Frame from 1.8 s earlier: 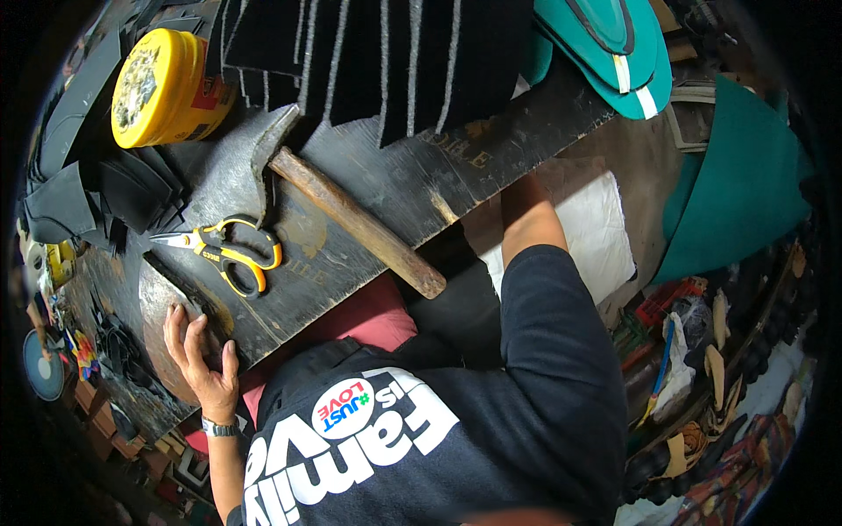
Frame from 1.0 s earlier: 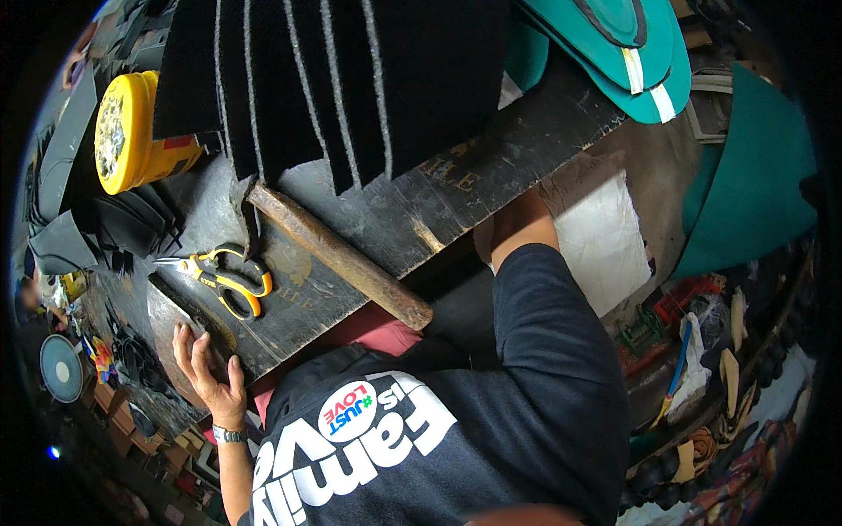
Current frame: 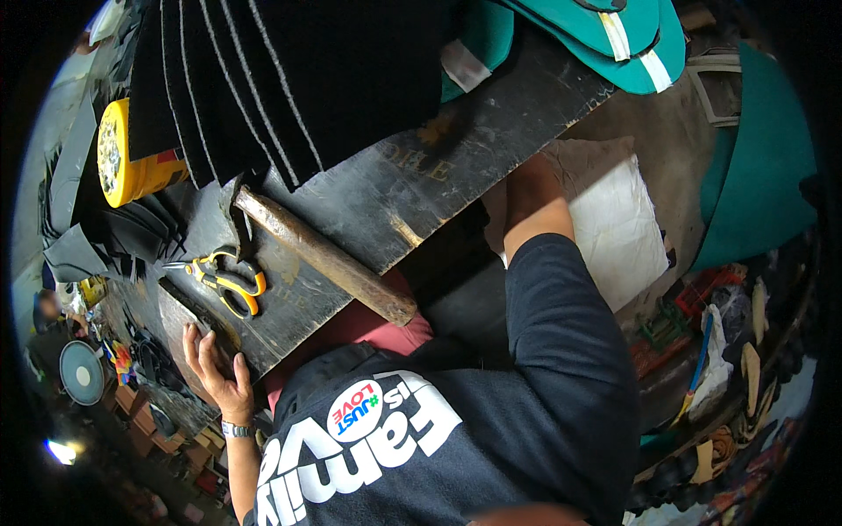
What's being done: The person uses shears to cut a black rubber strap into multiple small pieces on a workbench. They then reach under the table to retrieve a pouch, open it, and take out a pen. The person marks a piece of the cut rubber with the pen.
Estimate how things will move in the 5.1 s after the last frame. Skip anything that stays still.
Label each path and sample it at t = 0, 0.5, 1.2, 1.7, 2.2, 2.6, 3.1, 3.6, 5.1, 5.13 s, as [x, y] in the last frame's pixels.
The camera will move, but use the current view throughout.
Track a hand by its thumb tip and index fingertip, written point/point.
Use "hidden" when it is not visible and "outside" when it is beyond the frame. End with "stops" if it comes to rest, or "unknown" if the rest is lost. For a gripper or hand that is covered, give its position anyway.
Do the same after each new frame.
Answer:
grey bag with black straps: hidden hidden hidden hidden [547, 127] [549, 133] [484, 208] [411, 297] [397, 347] [396, 347]
left hand: [234, 354]/[208, 332] [241, 356]/[215, 336] [242, 362]/[218, 337] [233, 354]/[226, 339] [242, 349]/[229, 338] [246, 351]/[234, 339] [271, 384]/[261, 388] [405, 313]/[397, 279] [400, 332]/[396, 316] [400, 336]/[394, 321]
right hand: [485, 102]/[498, 91] [493, 98]/[505, 88] [497, 95]/[509, 87] [553, 84]/[557, 87] [594, 97]/[582, 80] [625, 110]/[610, 105] [571, 161]/[563, 178] [526, 279]/[509, 290] [552, 453]/[514, 437] [562, 456]/[521, 440]

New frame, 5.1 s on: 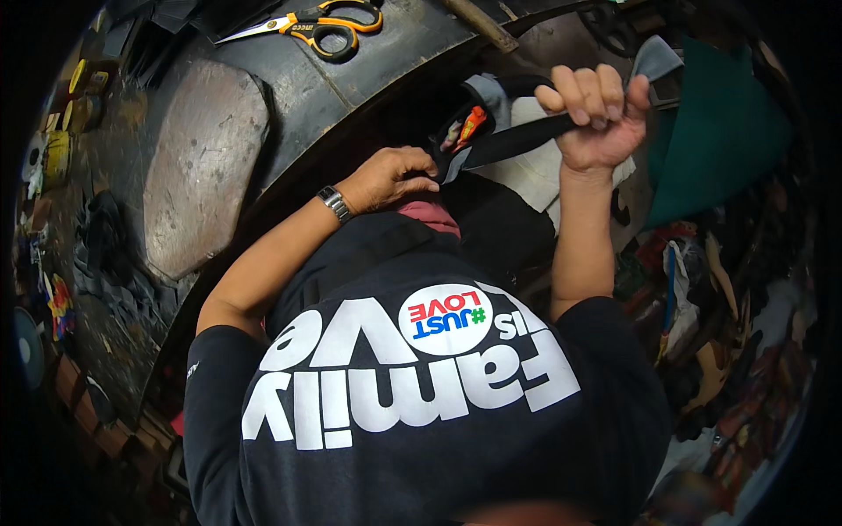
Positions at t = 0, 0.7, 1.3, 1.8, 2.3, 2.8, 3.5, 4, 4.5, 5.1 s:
grey bag with black straps: [467, 128] [476, 135] [480, 133] [475, 121] [499, 133] [495, 151] [475, 144] [472, 151] [487, 154] [489, 162]
left hand: [434, 179]/[426, 168] [448, 144]/[448, 141] [456, 124]/[453, 101] [432, 143]/[431, 138] [477, 186]/[476, 151] [418, 148]/[416, 120] [431, 140]/[434, 102] [413, 137]/[420, 109] [456, 182]/[465, 152] [455, 184]/[459, 153]
right hand: [652, 85]/[620, 121] [666, 137]/[634, 170] [660, 158]/[624, 195] [659, 110]/[626, 125] [775, 195]/[728, 172] [654, 170]/[674, 165] [444, 147]/[442, 120] [469, 139]/[464, 121] [461, 143]/[461, 130] [690, 213]/[660, 119]

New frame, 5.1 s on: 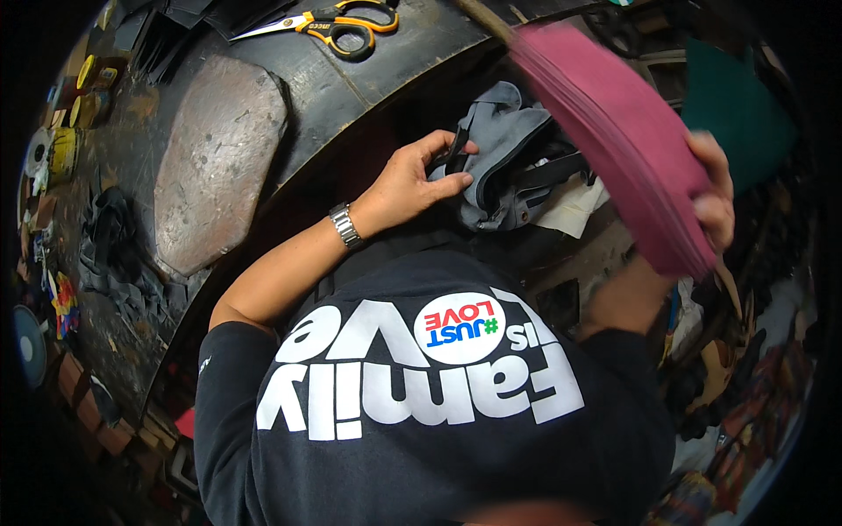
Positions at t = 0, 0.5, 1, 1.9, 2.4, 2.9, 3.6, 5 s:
grey bag with black straps: [503, 160] [487, 205] [500, 155] [518, 152] [602, 109] [582, 76] [564, 52] hidden
maroon zippered pouch: [621, 142] [266, 106] stops
left hand: [469, 182]/[472, 152] [445, 179]/[447, 151] [462, 177]/[443, 96] [423, 122]/[432, 124] [408, 130]/[424, 129] [431, 166]/[442, 153] [375, 188]/[371, 168] [358, 206]/[351, 188]
right hand: [697, 209]/[668, 120] [414, 105]/[394, 67] [617, 146]/[610, 130] [607, 125]/[619, 58] unknown

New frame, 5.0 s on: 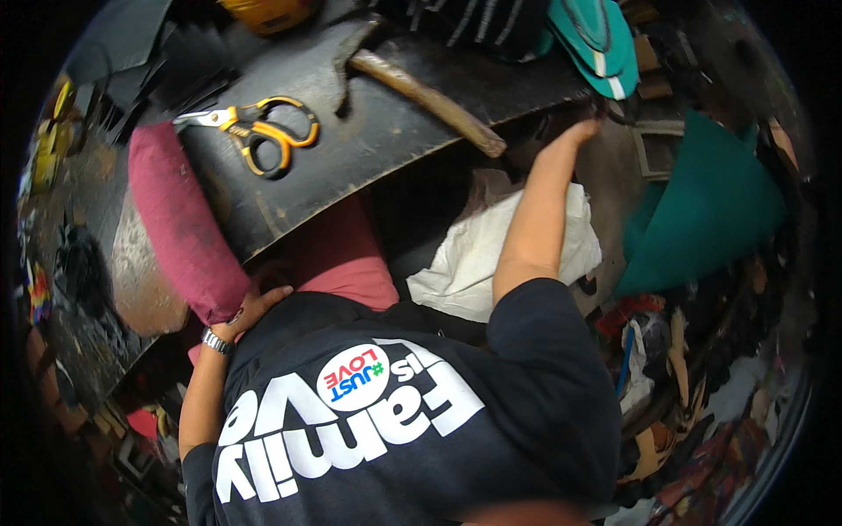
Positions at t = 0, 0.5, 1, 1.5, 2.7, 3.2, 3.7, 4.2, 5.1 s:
maroon zippered pouch: [182, 226] [182, 226] [223, 181] [142, 257] [133, 247] [146, 226] [115, 271] [126, 253] [120, 259]
left hand: [289, 289]/[288, 266] [244, 397]/[243, 370] [207, 206]/[196, 167] [109, 241]/[98, 239] [211, 248]/[192, 237] [103, 234]/[98, 238] [107, 276]/[92, 266] [143, 275]/[98, 231] [129, 284]/[99, 236]
right hand: [595, 102]/[589, 83] [602, 96]/[599, 84] [622, 114]/[642, 115] [203, 268]/[182, 220] [228, 256]/[179, 202] [237, 181]/[225, 167] [170, 230]/[135, 222] [168, 247]/[114, 209] [164, 270]/[112, 244]

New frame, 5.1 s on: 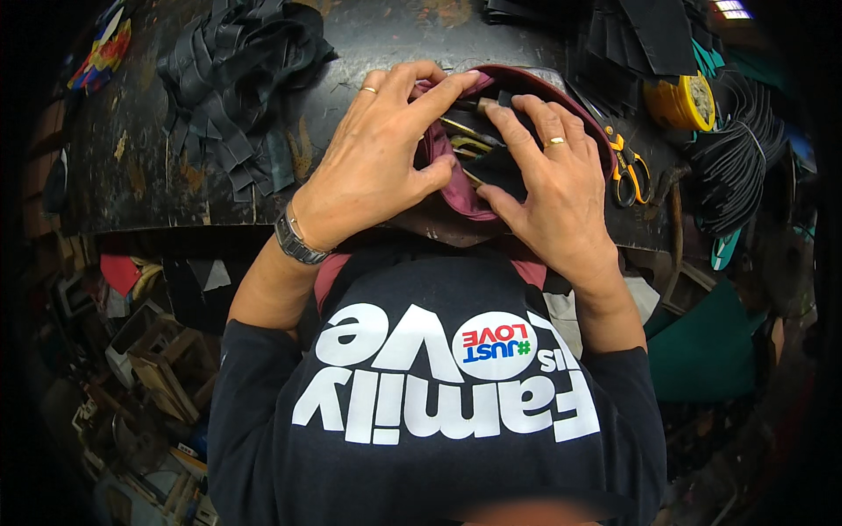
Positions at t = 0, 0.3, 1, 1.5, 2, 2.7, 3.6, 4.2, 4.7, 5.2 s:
maroon zippered pouch: [500, 139] [493, 138] [487, 138] [527, 131] [498, 129] [499, 147] [518, 137] [508, 139] [509, 141] [502, 149]
blue-capped ballpoint pen: hidden hidden hidden hidden hidden hidden hidden [531, 87] [591, 91] [501, 66]
left hand: [432, 153]/[478, 83] [404, 146]/[463, 108] [409, 142]/[460, 88] [400, 147]/[434, 75] [419, 108]/[422, 82] [410, 103]/[407, 78] [422, 103]/[430, 78] [414, 124]/[412, 87] [414, 126]/[410, 85] [424, 123]/[408, 64]
right hand: [503, 187]/[495, 113] [518, 157]/[514, 103] [514, 156]/[507, 129] [456, 154]/[451, 137] [503, 141]/[508, 128] [516, 110]/[511, 93] [469, 119]/[469, 103] [561, 44]/[548, 34] [611, 36]/[580, 18] [473, 91]/[474, 72]

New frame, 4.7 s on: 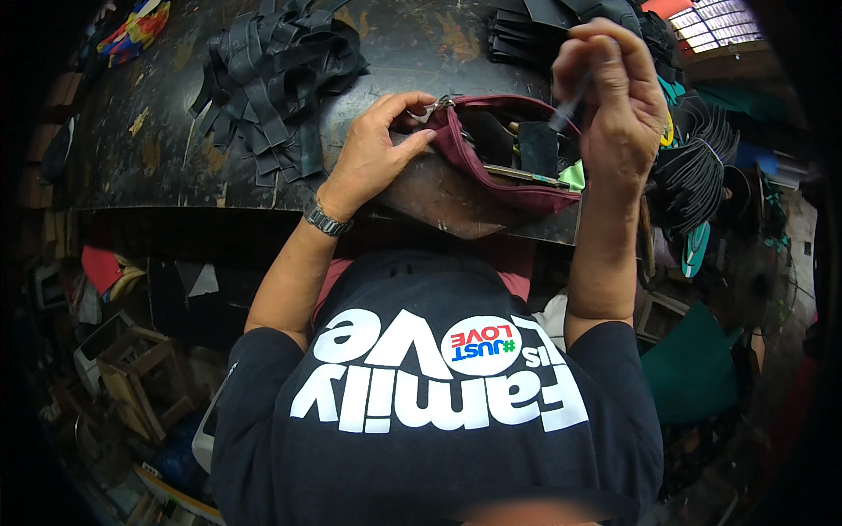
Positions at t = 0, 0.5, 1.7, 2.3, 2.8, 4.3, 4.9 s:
maroon zippered pouch: [507, 151] [500, 159] [506, 149] [645, 203] [653, 211] stops
blue-capped ballpoint pen: [574, 95] [505, 90] [594, 168] [672, 251] [660, 210] [530, 118] [552, 142]
flat grey-brown stone slab: [447, 195] [447, 195] [447, 195] [470, 151] [454, 150] [468, 151] [468, 151]
black rubber strap piece: hidden hidden hidden hidden hidden [473, 139] [498, 127]
left hand: [431, 135]/[431, 101] [438, 134]/[430, 85] [437, 109]/[444, 96] [497, 226]/[533, 190] [459, 176]/[470, 158] [442, 99]/[447, 77] [498, 170]/[494, 171]
right hand: [586, 58]/[568, 49] [483, 108]/[483, 94] [546, 167]/[558, 149] [664, 222]/[669, 222] [655, 197]/[652, 168] [528, 118]/[512, 108] [586, 130]/[565, 119]

